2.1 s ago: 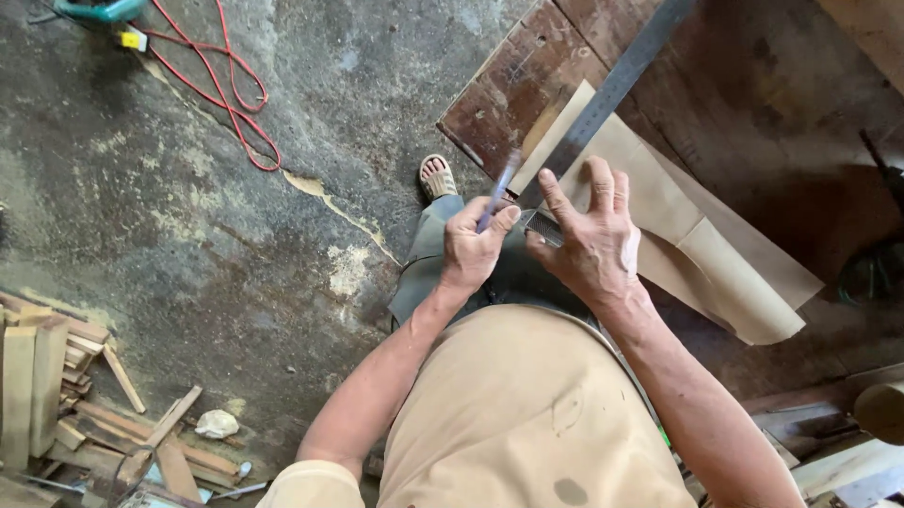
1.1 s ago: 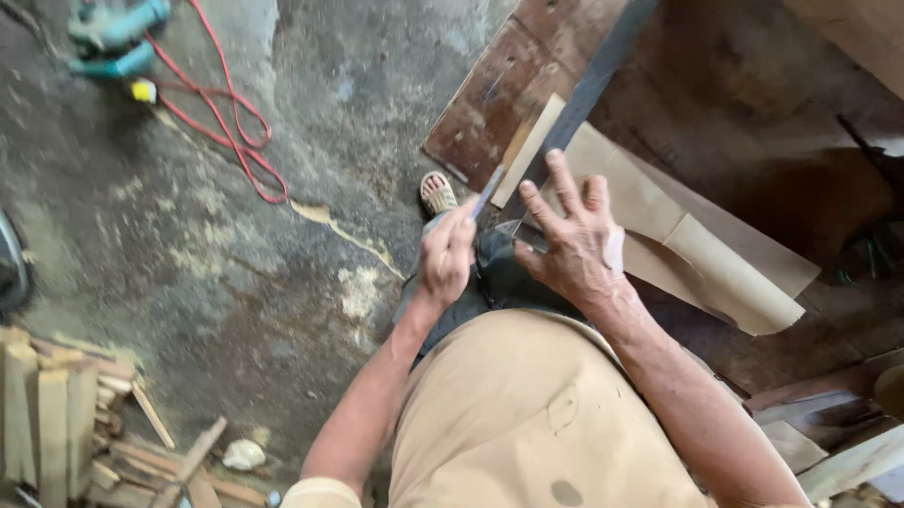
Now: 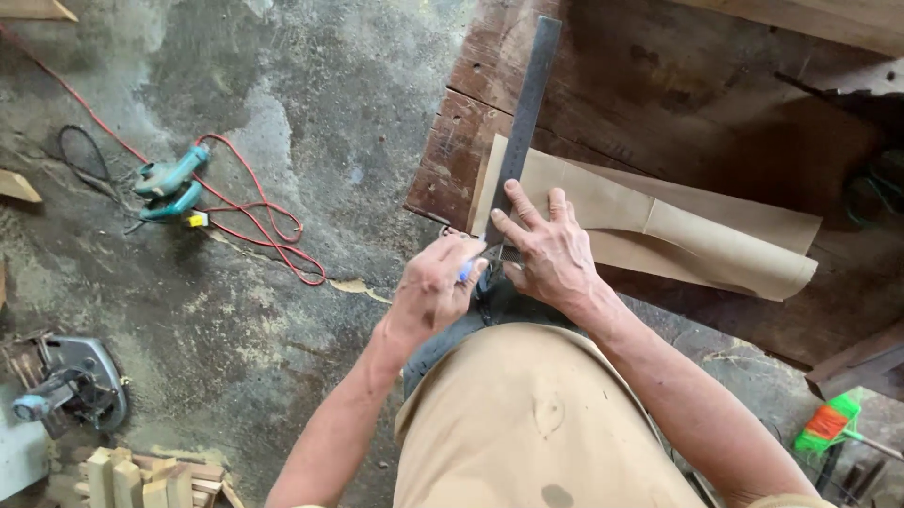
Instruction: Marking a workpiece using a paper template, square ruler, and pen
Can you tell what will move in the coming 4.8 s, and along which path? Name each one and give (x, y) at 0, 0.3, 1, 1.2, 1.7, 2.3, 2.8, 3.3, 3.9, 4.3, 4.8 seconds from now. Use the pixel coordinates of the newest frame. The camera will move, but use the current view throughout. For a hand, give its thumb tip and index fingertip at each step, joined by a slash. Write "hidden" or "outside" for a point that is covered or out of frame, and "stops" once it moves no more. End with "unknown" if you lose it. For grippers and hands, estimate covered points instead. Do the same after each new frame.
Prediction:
blue and white ballpoint pen: (468, 267) (494, 125) (464, 253) (490, 155) (457, 250) (329, 247) (529, 44) (536, 231) (665, 273) (711, 289) (731, 275)
metal square ruler: (523, 127) (523, 127) (523, 127) (523, 127) (524, 127) (395, 140) (588, 120) (588, 112) stops
left hand: (489, 262)/(489, 247) (508, 130)/(500, 141) (483, 247)/(483, 240) (505, 150)/(502, 152) (473, 255)/(463, 271) (348, 245)/(347, 249) (529, 50)/(504, 45) (567, 211)/(568, 207) (520, 202)/(552, 200) (556, 198)/(622, 205) (543, 203)/(614, 205)
right hand: (513, 265)/(498, 216) (512, 266)/(496, 216) (513, 263)/(498, 215) (512, 264)/(498, 215) (513, 265)/(498, 215) (520, 259)/(526, 207) (545, 231)/(539, 207) (546, 220)/(544, 178) (667, 238)/(659, 230) (713, 261)/(710, 250) (698, 242)/(692, 219)

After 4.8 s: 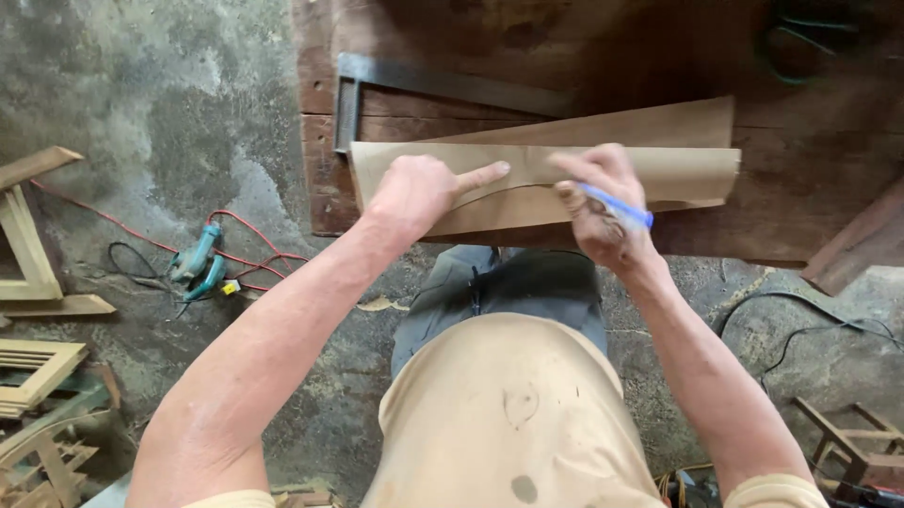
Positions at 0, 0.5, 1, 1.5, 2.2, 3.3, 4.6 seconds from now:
blue and white ballpoint pen: (610, 203) (541, 195) (558, 205) (487, 230) (418, 266) (485, 232) (620, 213)
right hand: (561, 181)/(554, 158) (501, 196)/(500, 191) (531, 192)/(528, 184) (481, 220)/(474, 210) (413, 248)/(417, 249) (489, 212)/(478, 211) (582, 191)/(584, 188)

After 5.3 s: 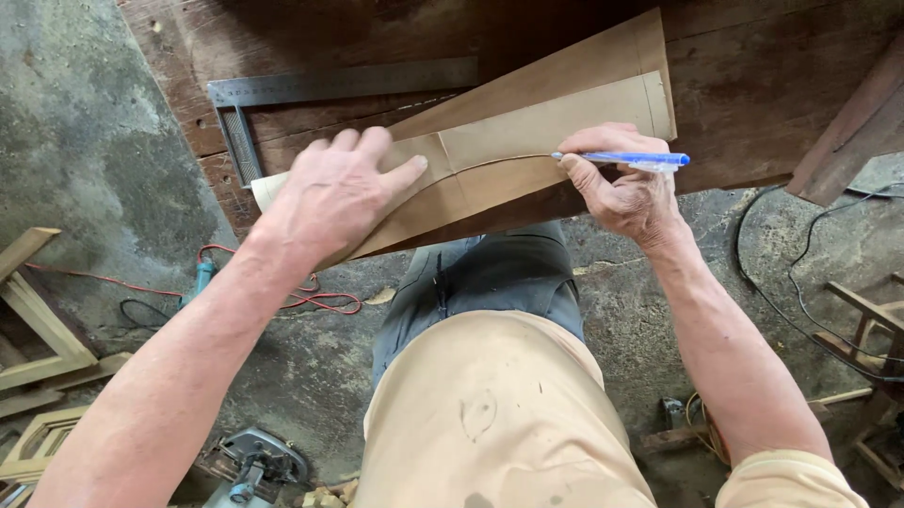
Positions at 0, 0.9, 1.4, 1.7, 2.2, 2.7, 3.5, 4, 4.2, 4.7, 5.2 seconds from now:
blue and white ballpoint pen: (623, 158) (571, 187) (636, 187) (671, 185) (721, 162) (570, 190) (693, 148) (695, 126) (696, 126) (696, 130) (675, 189)
left hand: (381, 183)/(425, 163) (424, 161)/(512, 135) (420, 166)/(514, 137) (421, 163)/(514, 136) (413, 153)/(512, 143) (444, 152)/(515, 148) (479, 132)/(571, 134) (479, 137)/(568, 134) (480, 140)/(566, 134) (482, 137)/(566, 133) (509, 133)/(576, 133)
right hand: (562, 156)/(559, 149) (532, 169)/(531, 170) (592, 171)/(592, 168) (625, 167)/(626, 166) (657, 147)/(656, 144) (573, 176)/(562, 153) (659, 130)/(675, 122) (651, 107)/(680, 114) (653, 110)/(680, 118) (654, 107)/(678, 117) (635, 156)/(621, 106)

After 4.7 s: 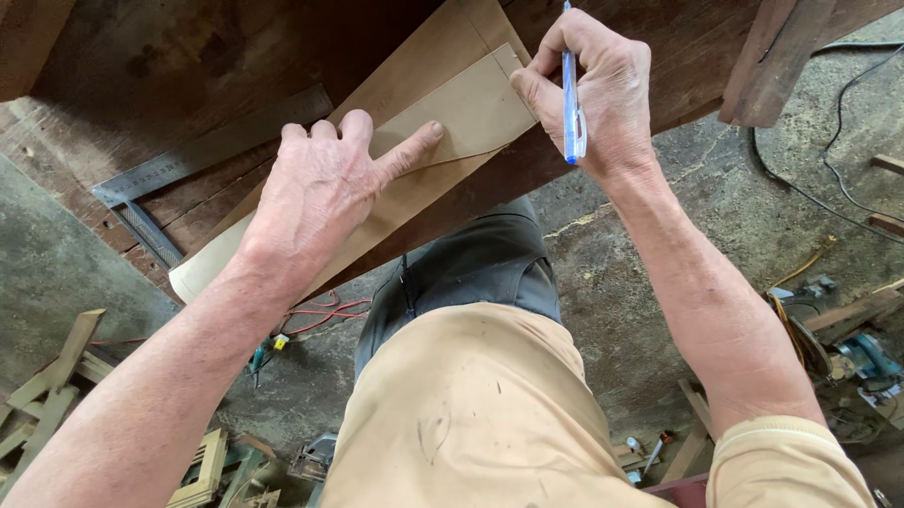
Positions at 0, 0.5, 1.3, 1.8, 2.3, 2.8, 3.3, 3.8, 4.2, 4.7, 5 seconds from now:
blue and white ballpoint pen: (569, 87) (519, 188) (439, 206) (455, 197) (548, 167) (555, 163) (428, 216) (568, 128) (566, 136) (560, 146) (538, 155)
left hand: (348, 162)/(436, 130) (373, 150)/(445, 127) (373, 145)/(447, 121) (373, 149)/(440, 125) (369, 149)/(441, 124) (363, 149)/(441, 123) (381, 154)/(441, 125) (360, 154)/(441, 126) stops
right hand: (517, 74)/(541, 80) (460, 165)/(434, 109) (415, 200)/(403, 188) (432, 183)/(433, 181) (515, 163)/(507, 158) (523, 151)/(515, 152) (411, 194)/(404, 188) (524, 142)/(520, 133) (532, 144)/(523, 139) (519, 148)/(517, 147) (500, 153)/(504, 160)

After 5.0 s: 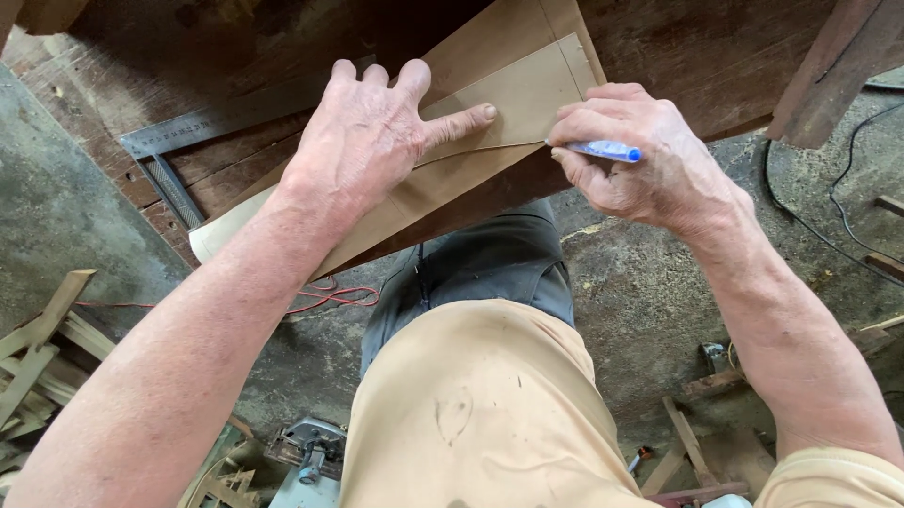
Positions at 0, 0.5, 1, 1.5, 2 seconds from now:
blue and white ballpoint pen: (595, 148) (525, 168) (494, 180) (497, 176) (597, 169)
left hand: (410, 126)/(492, 110) (420, 127)/(492, 107) (419, 122)/(492, 106) (418, 118)/(497, 102) (424, 112)/(495, 101)
right hand: (555, 142)/(558, 150) (494, 163)/(490, 160) (465, 170)/(456, 166) (461, 170)/(457, 165) (545, 141)/(539, 145)

